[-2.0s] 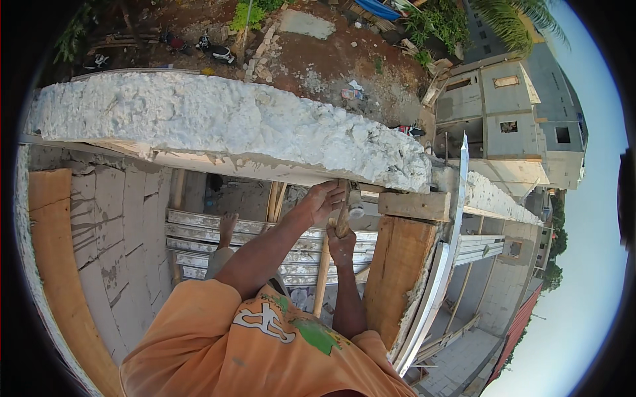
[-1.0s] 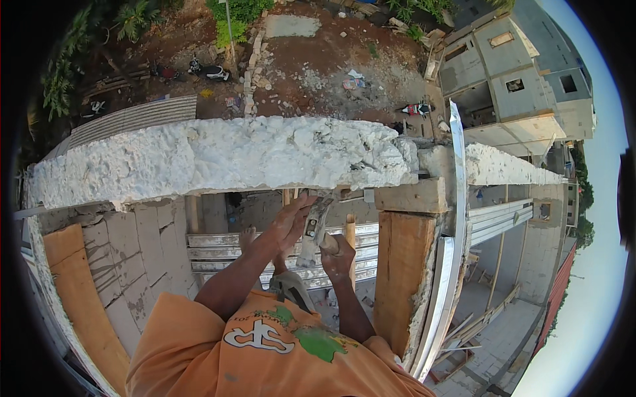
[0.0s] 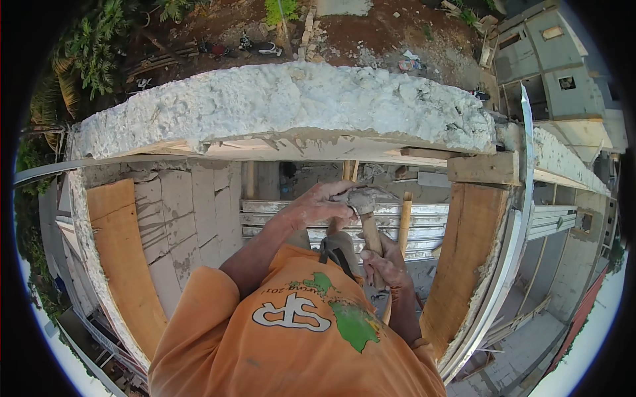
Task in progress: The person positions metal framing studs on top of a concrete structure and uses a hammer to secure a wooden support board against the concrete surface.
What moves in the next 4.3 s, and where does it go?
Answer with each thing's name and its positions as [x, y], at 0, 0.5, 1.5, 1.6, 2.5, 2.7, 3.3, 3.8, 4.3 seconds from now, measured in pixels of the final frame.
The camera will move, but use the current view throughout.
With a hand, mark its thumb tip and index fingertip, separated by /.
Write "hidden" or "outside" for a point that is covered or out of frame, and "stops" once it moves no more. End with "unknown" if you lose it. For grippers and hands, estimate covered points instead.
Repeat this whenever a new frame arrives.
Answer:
claw hammer with wooden handle: [369, 226] [475, 215] [421, 189] [435, 202] [368, 230] [367, 232] [414, 215] [409, 179] [408, 177]
left hand: [351, 216]/[360, 194] [259, 112]/[245, 68] [265, 108]/[251, 75] [268, 106]/[253, 71] [266, 106]/[254, 73] [262, 103]/[252, 72] [273, 84]/[251, 56] [273, 85]/[248, 65] [277, 90]/[250, 69]
right hand: [362, 254]/[360, 244] [435, 227]/[449, 225] [396, 212]/[414, 213] [407, 216]/[422, 219] [354, 240]/[365, 245] [353, 244]/[361, 252] [389, 225]/[396, 229] [396, 200]/[410, 202] [387, 197]/[399, 200]

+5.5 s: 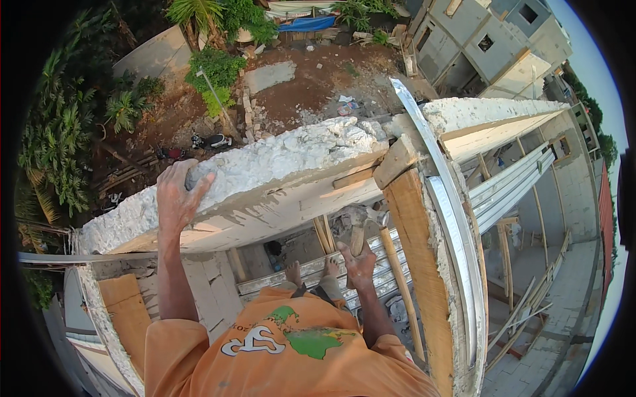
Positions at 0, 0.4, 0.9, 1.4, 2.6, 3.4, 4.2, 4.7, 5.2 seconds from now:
claw hammer with wooden handle: [358, 232] [358, 193] [356, 193] [354, 242] [402, 231] [347, 210] [362, 224] [348, 220] [347, 216]
right hand: [338, 245]/[348, 239] [345, 203]/[356, 200] [355, 211]/[363, 203] [348, 258]/[357, 247] [362, 242]/[373, 228] [338, 227]/[347, 224] [336, 237]/[346, 231] stops

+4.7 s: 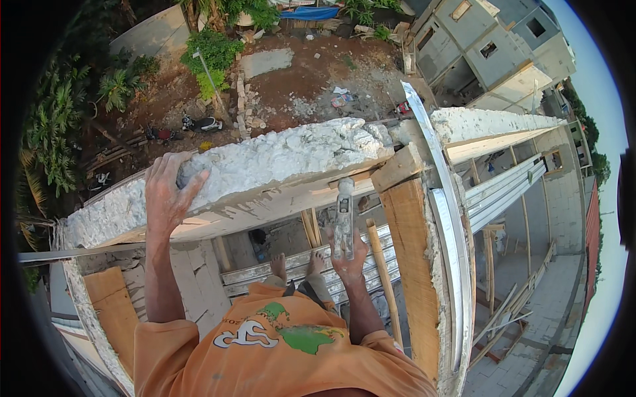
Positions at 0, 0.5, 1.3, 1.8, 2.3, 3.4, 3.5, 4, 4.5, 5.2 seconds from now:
claw hammer with wooden handle: [344, 222] [343, 218] [336, 210] [333, 213] [349, 263] [371, 295] [371, 295] [367, 300] [362, 300] hidden
short wooden board with nails: [353, 179] [353, 179] [353, 179] [353, 179] [353, 179] [352, 191] [351, 187] [353, 196] [358, 192] [340, 237]
left hand: [202, 175]/[187, 159] [201, 176]/[187, 159] [202, 178]/[187, 160] [198, 177]/[184, 158] [309, 222]/[309, 213] [336, 196]/[337, 196] [333, 193]/[334, 192] [334, 205]/[338, 204] [356, 207]/[353, 196] [325, 253]/[328, 235]
right hand: [331, 236]/[341, 229] [333, 237]/[343, 232] [332, 233]/[339, 223] [331, 234]/[340, 229] [344, 277]/[355, 276] [366, 309]/[372, 310] [365, 310]/[370, 310] [363, 316]/[370, 318] [358, 314]/[363, 314] [352, 321]/[356, 325]

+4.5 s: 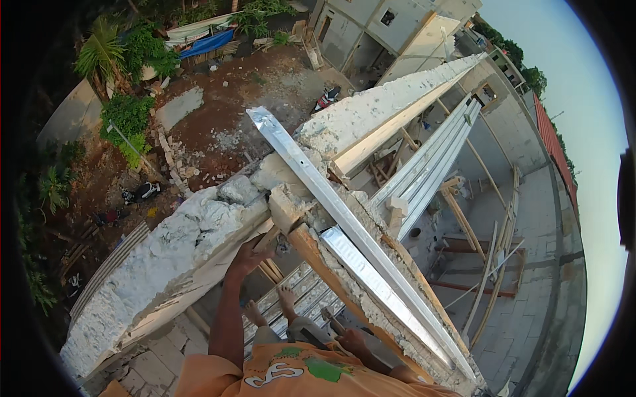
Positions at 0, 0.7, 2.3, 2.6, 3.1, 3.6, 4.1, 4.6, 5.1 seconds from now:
claw hammer with wooden handle: [335, 324] hidden [233, 311] [132, 329] [117, 338] [106, 347] [104, 354] [134, 356] [143, 361]
short wooden board with nails: [266, 239] [281, 279] outside outside outside outside outside outside outside
left hand: [273, 252]/[270, 239] [274, 298]/[271, 279] outside outside outside outside outside outside outside/[158, 395]
right hand: [337, 338]/[344, 335] [336, 346]/[343, 347] [231, 343]/[229, 319] [159, 366]/[144, 325] [148, 364]/[118, 326] [138, 374]/[108, 336] [139, 383]/[110, 347] [175, 391]/[148, 350] [170, 385]/[145, 355]

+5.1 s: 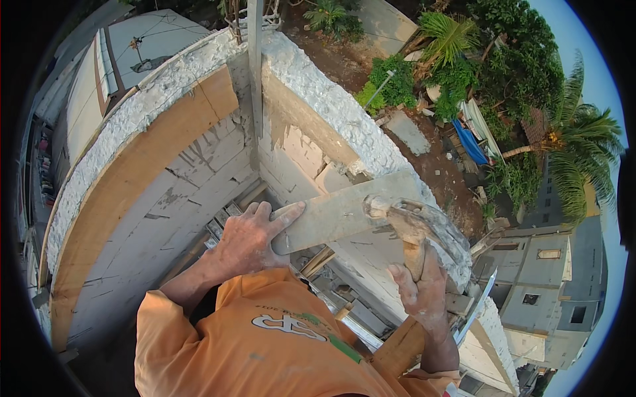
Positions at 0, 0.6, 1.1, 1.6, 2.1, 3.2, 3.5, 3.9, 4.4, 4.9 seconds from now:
claw hammer with wooden handle: [412, 238] [394, 221] [395, 222] [446, 229] [460, 236] [399, 249] [428, 241] [417, 229] [420, 218] [472, 253]
short wooden board with nails: [346, 212] [346, 208] [347, 208] [346, 196] [365, 177] [394, 193] [393, 192] [392, 192] [394, 191] [374, 173]
left hand: [283, 256]/[301, 206] [284, 256]/[302, 202] [285, 263]/[302, 207] [273, 260]/[300, 231] [310, 242]/[317, 195] [340, 243]/[336, 188] [339, 242]/[336, 188] [337, 242]/[336, 188] [334, 241]/[336, 186] [307, 212]/[330, 213]
right hand: [391, 261]/[410, 238] [383, 254]/[396, 244] [379, 258]/[397, 233] [421, 257]/[426, 244] [436, 260]/[442, 251] [385, 281]/[402, 259] [396, 276]/[416, 250] [403, 269]/[426, 238] [409, 257]/[428, 235] [458, 269]/[458, 269]

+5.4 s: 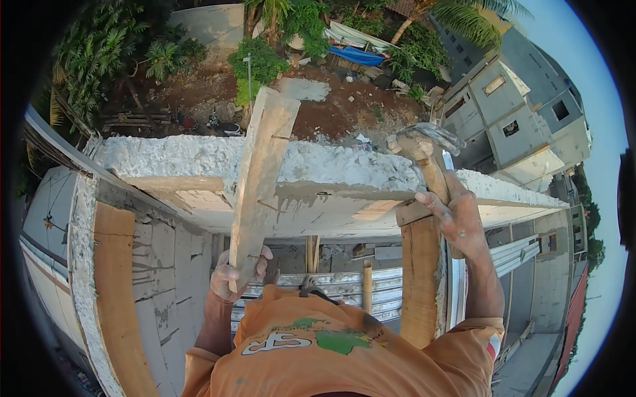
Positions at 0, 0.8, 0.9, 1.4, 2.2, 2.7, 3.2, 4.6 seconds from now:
claw hammer with wooden handle: [430, 167] [470, 258] [447, 253] [405, 242] [408, 234] [369, 231] [351, 229] [375, 241]
short wooden board with nails: [257, 187] [350, 199] [357, 203] [343, 220] [363, 233] [323, 248] [311, 252] [302, 254]
left hand: [234, 273]/[262, 242] [291, 271]/[328, 244] [294, 269]/[331, 249] [308, 278]/[327, 262] [317, 265]/[317, 238] [324, 217]/[328, 199] [303, 228]/[309, 216] [293, 219]/[314, 206]
right hand: [423, 194]/[434, 182] [433, 270]/[446, 258] [412, 264]/[423, 253] [381, 244]/[387, 238] [374, 243]/[383, 239] [337, 249]/[344, 231] [327, 252]/[332, 230] [352, 246]/[357, 242]

